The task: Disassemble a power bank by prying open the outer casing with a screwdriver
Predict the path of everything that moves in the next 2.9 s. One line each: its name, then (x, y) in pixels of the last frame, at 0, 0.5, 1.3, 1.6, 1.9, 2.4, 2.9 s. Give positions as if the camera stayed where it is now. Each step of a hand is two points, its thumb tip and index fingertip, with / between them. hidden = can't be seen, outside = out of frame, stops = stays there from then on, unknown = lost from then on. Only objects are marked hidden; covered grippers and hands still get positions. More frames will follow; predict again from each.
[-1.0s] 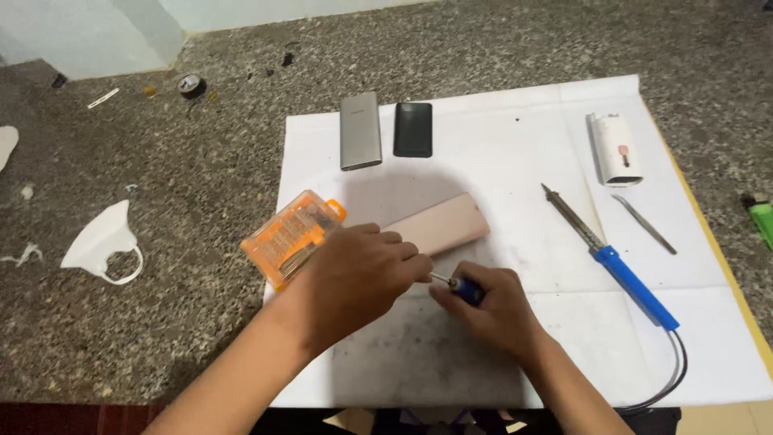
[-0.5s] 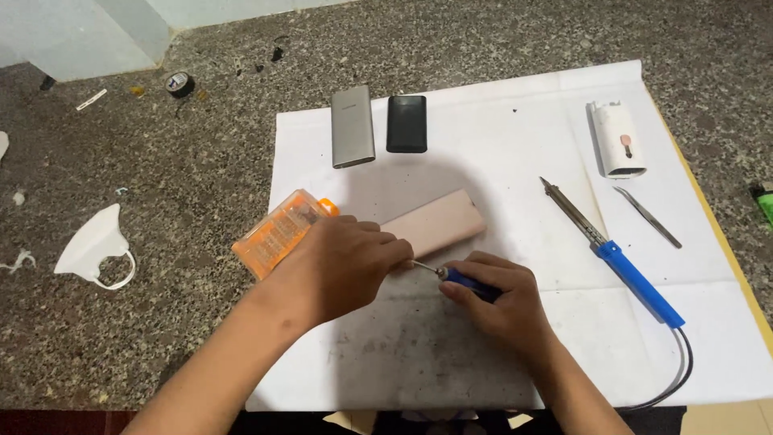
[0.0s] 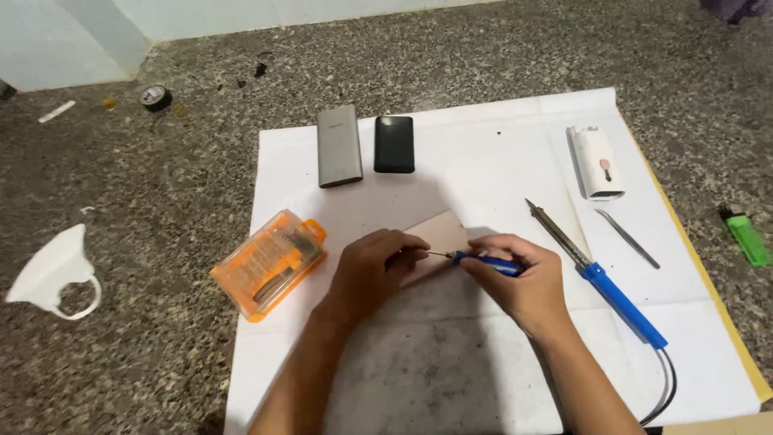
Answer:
left hand: (422, 254)/(425, 250) (423, 255)/(417, 257) (422, 262)/(421, 268) (423, 261)/(422, 268) (403, 245)/(408, 238) (400, 259)/(404, 269) (425, 255)/(428, 251)
right hand: (463, 263)/(471, 247) (455, 277)/(470, 267) (461, 276)/(491, 273) (461, 277)/(495, 276) (471, 268)/(506, 267) (469, 273)/(507, 271) (476, 272)/(503, 262)

